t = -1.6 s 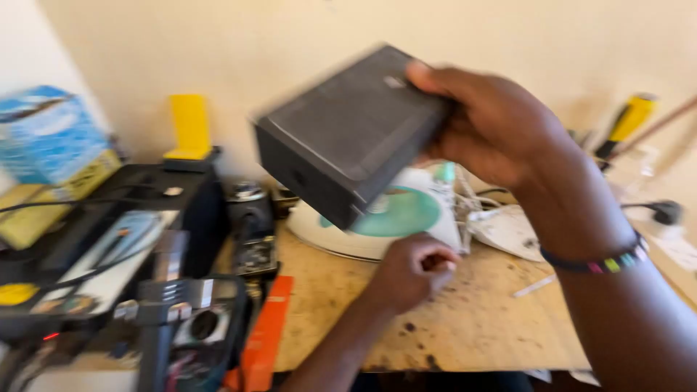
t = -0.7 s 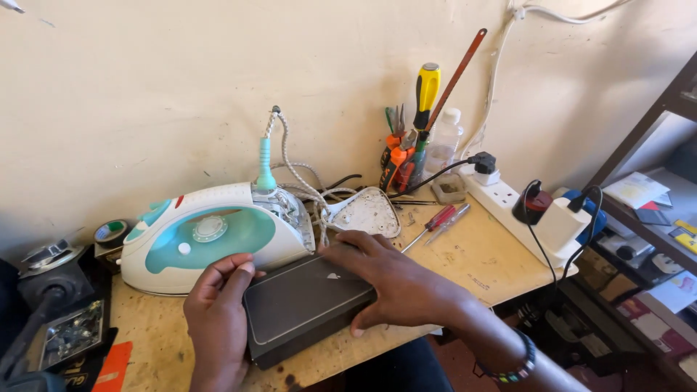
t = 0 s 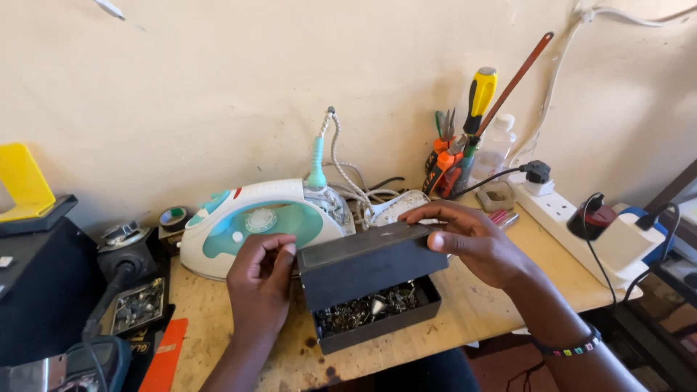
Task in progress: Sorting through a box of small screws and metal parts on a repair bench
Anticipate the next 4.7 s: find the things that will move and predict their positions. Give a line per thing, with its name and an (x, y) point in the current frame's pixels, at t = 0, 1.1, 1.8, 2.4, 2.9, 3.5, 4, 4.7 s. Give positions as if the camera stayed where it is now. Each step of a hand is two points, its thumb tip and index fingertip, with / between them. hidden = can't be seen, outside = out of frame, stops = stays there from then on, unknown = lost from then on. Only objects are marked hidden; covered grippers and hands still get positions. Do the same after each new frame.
black box lid: (372, 265) (402, 179) (414, 180) stops
left hand: (289, 246)/(295, 240) (312, 231)/(319, 219) (333, 253)/(335, 256) (326, 254)/(330, 259) (309, 235)/(311, 231) (309, 234)/(312, 233) (313, 236)/(318, 235) (314, 237)/(319, 236)
right hand: (432, 238)/(408, 222) (425, 210)/(424, 201) (347, 263)/(346, 267) (362, 248)/(355, 240) (340, 263)/(328, 262) (342, 268)/(348, 265) (335, 271)/(330, 266) (339, 268)/(338, 269)

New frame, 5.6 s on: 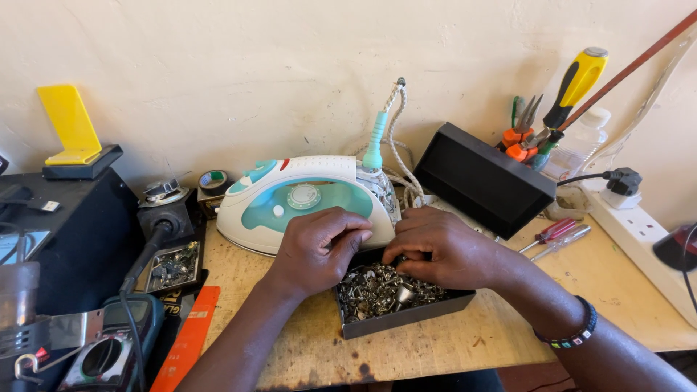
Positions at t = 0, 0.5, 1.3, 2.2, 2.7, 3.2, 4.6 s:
right hand: (387, 265)/(386, 265) (391, 260)/(385, 257) (401, 245)/(389, 245) (378, 264)/(385, 261) (412, 279)/(415, 289) (403, 259)/(399, 264) (383, 295)/(379, 283)

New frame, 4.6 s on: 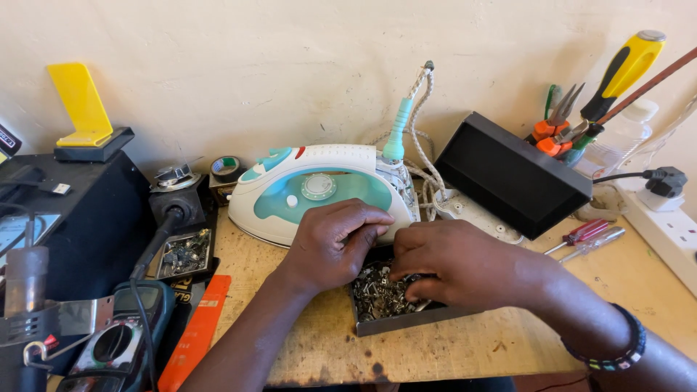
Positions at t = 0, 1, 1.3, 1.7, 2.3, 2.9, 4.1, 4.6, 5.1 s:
left hand: (385, 220)/(394, 224) (374, 209)/(382, 207) (373, 209)/(381, 206) (373, 210)/(383, 207) (372, 209)/(382, 206) (372, 211)/(382, 207) (389, 217)/(391, 206) (386, 216)/(388, 206) (400, 241)/(403, 235)
right hand: (400, 294)/(396, 282) (364, 294)/(365, 285) (379, 274)/(375, 274) (363, 307)/(359, 283) (373, 287)/(372, 286) (373, 279)/(370, 284) (388, 276)/(384, 284) (371, 299)/(377, 293) (414, 265)/(408, 263)

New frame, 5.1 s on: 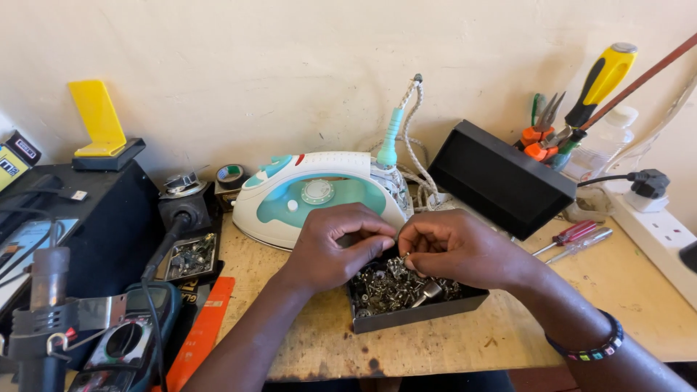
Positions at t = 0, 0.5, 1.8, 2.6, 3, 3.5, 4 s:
small silver screw: (407, 257) (408, 252) (409, 234) (410, 231) (412, 230) (412, 227) (406, 222)
left hand: (392, 239)/(394, 233) (402, 263)/(403, 244) (402, 240)/(405, 230) (401, 235)/(402, 222) (400, 234)/(403, 221) (400, 235)/(401, 223) (398, 229)/(399, 214)
right hand: (406, 263)/(401, 261) (410, 252)/(406, 246) (412, 240)/(405, 235) (416, 236)/(403, 230) (417, 232)/(404, 227) (421, 230)/(408, 221) (416, 222)/(400, 221)

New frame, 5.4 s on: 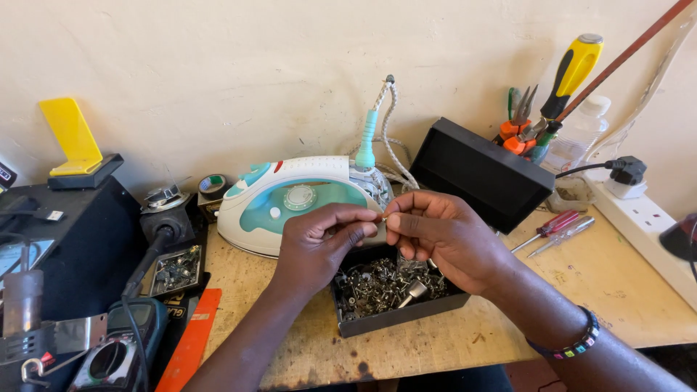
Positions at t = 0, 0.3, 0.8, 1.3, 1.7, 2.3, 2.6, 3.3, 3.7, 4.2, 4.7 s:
small silver screw: (384, 219) (384, 221) (376, 224) (377, 223) (377, 225) (379, 229) (365, 220) (368, 223) (371, 222) (379, 222) (379, 231)
left hand: (372, 223)/(371, 208) (377, 230)/(362, 219) (376, 231)/(365, 217) (378, 232)/(370, 218) (379, 232)/(371, 217) (381, 231)/(377, 219) (368, 223)/(363, 212) (373, 229)/(367, 216) (375, 232)/(369, 215) (374, 229)/(374, 210) (380, 233)/(380, 217)
right hand: (391, 217)/(385, 217) (390, 219)/(383, 219) (383, 223)/(377, 223) (383, 224)/(378, 224) (382, 228)/(378, 225) (384, 233)/(378, 232) (387, 225)/(379, 222) (379, 225)/(373, 221) (380, 223)/(368, 222) (389, 219)/(373, 221) (388, 229)/(372, 230)

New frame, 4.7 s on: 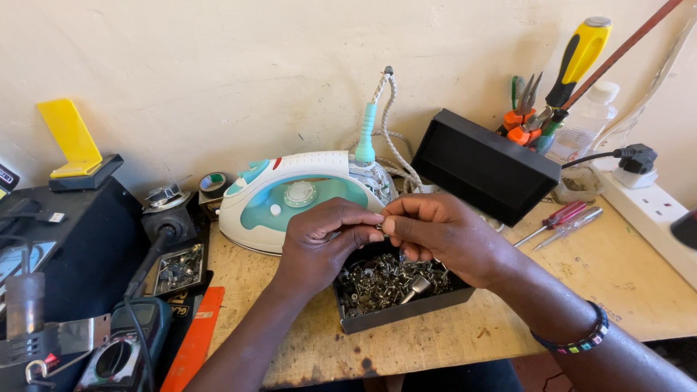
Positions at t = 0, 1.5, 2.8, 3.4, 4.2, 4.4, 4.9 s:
small silver screw: (380, 226) (394, 206) (388, 209) (377, 215) hidden hidden hidden
left hand: (381, 229)/(381, 212) (368, 216)/(371, 212) (364, 210)/(367, 207) (366, 213)/(372, 212) (367, 215)/(372, 220) stops
right hand: (390, 224)/(374, 225) (399, 208)/(388, 200) (391, 214)/(385, 200) (375, 221)/(379, 211) (375, 227)/(377, 217) (374, 224)/(378, 210) (373, 227)/(375, 219)

